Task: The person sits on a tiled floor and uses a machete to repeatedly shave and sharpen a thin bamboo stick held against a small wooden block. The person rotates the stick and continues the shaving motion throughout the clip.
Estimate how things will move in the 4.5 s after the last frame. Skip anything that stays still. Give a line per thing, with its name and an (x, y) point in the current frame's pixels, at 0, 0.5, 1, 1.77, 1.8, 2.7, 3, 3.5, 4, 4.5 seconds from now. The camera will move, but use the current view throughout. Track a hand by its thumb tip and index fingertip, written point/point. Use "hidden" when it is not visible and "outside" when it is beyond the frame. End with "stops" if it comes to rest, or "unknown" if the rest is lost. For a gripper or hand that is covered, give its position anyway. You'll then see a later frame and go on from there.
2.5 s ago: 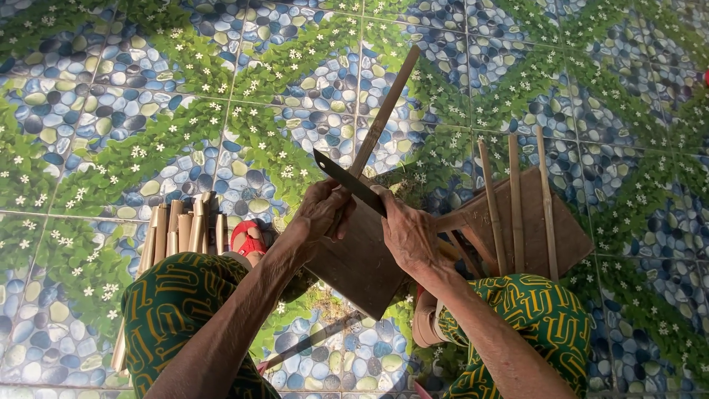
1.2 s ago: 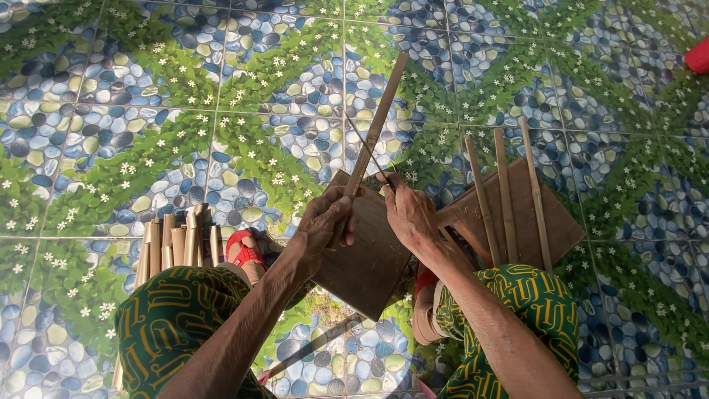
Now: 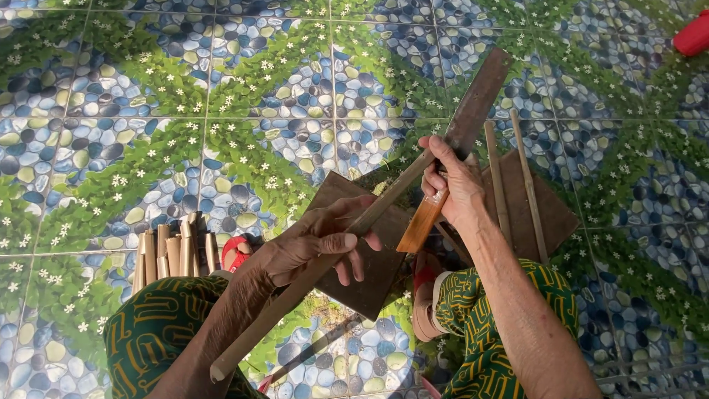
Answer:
thin bamboo stick: (336, 250) (333, 228) (328, 231) (325, 227) (325, 226) (322, 223) (320, 226) (323, 225) stops
machete with wooden handle: (456, 146) (402, 180) (420, 176) (394, 195) (396, 192) (384, 200) (381, 207) (376, 198) (370, 207) (367, 209)
left hand: (359, 241)/(376, 203) (345, 228)/(357, 193) (342, 229)/(359, 197) (338, 228)/(350, 195) (338, 227)/(350, 194) (335, 222)/(347, 193) (334, 221)/(345, 196) (331, 211)/(341, 194) (336, 211)/(341, 193) (335, 213)/(336, 196)
right hand: (433, 137)/(421, 143) (394, 174)/(388, 166) (414, 155)/(401, 171) (386, 176)/(381, 195) (387, 176)/(382, 194) (374, 185)/(368, 196) (369, 189)/(369, 204) (373, 207)/(366, 179) (370, 214)/(362, 195) (365, 212)/(361, 196)

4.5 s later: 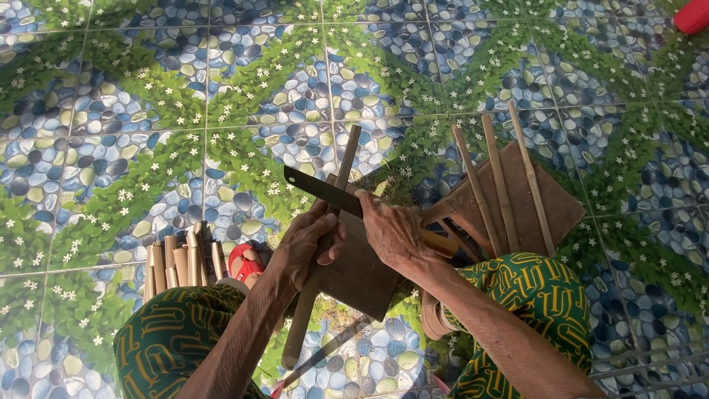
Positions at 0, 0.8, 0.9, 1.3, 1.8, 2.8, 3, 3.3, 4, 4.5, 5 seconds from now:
thin bamboo stick: (327, 233) (335, 245) (336, 247) (371, 264) (322, 210) (314, 211) (319, 210) (315, 209) (320, 207) (311, 211) (314, 210)
machete with wooden handle: (368, 211) (405, 176) (408, 176) (442, 155) (390, 168) (393, 217) (382, 232) (393, 216) (383, 226) (423, 190) (418, 196)
left hand: (334, 216)/(336, 199) (344, 237)/(355, 212) (342, 242)/(354, 216) (369, 277)/(380, 242) (318, 208)/(326, 195) (323, 205)/(326, 202) (331, 207)/(334, 204) (328, 207)/(329, 204) (329, 205)/(333, 204) (320, 205)/(325, 206) (323, 206)/(328, 205)
right hand: (365, 213)/(361, 197) (404, 182)/(400, 165) (407, 179)/(403, 162) (440, 147)/(441, 150) (393, 170)/(379, 162) (373, 198)/(358, 201) (362, 215)/(357, 193) (373, 199)/(369, 175) (368, 211)/(363, 182) (410, 171)/(406, 143) (404, 178)/(398, 149)

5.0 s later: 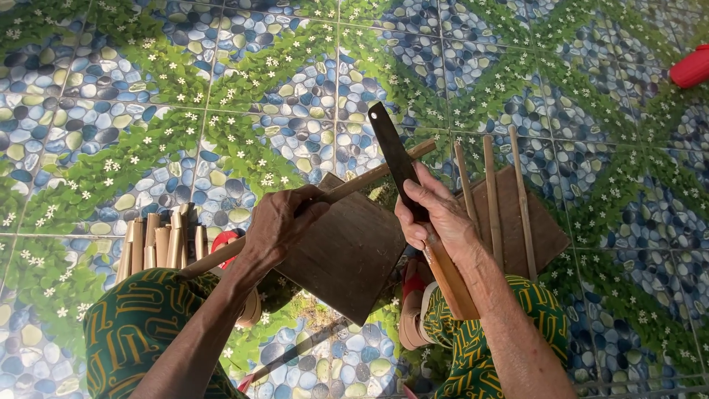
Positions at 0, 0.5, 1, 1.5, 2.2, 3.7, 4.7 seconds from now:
thin bamboo stick: (314, 206) (311, 196) (320, 197) (324, 199) (327, 196) (328, 191) (321, 198)
machete with wooden handle: (419, 206) (451, 195) (401, 215) (369, 239) (397, 216) (379, 227) (427, 194)
left hand: (324, 203)/(329, 203) (320, 195)/(325, 192) (322, 203)/(331, 181) (330, 207)/(329, 192) (336, 206)/(333, 191) (325, 195)/(336, 200) (321, 201)/(329, 202)
right hand: (408, 186)/(405, 158) (446, 161)/(430, 170) (389, 191)/(381, 161) (354, 221)/(351, 186) (380, 196)/(379, 160) (370, 210)/(361, 172) (422, 174)/(421, 138)

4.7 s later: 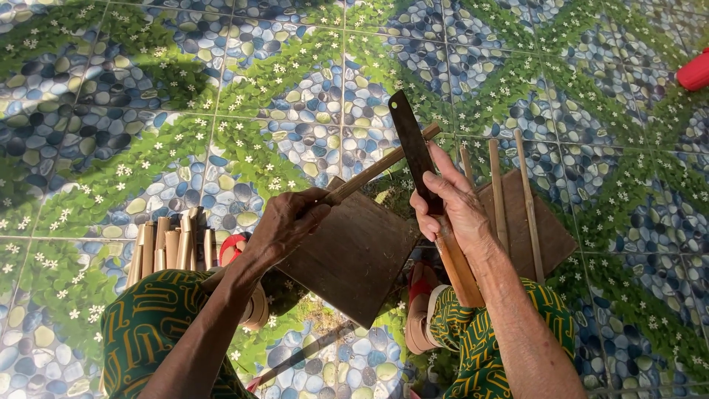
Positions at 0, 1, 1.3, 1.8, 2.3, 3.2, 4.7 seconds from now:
machete with wooden handle: (432, 197) (426, 199) (454, 190) (379, 234) (410, 208) (381, 228) (398, 212)
right hand: (427, 178)/(426, 142) (425, 180)/(432, 138) (454, 165)/(462, 126) (369, 214)/(366, 177) (404, 188)/(405, 160) (371, 209)/(367, 178) (390, 191)/(386, 163)

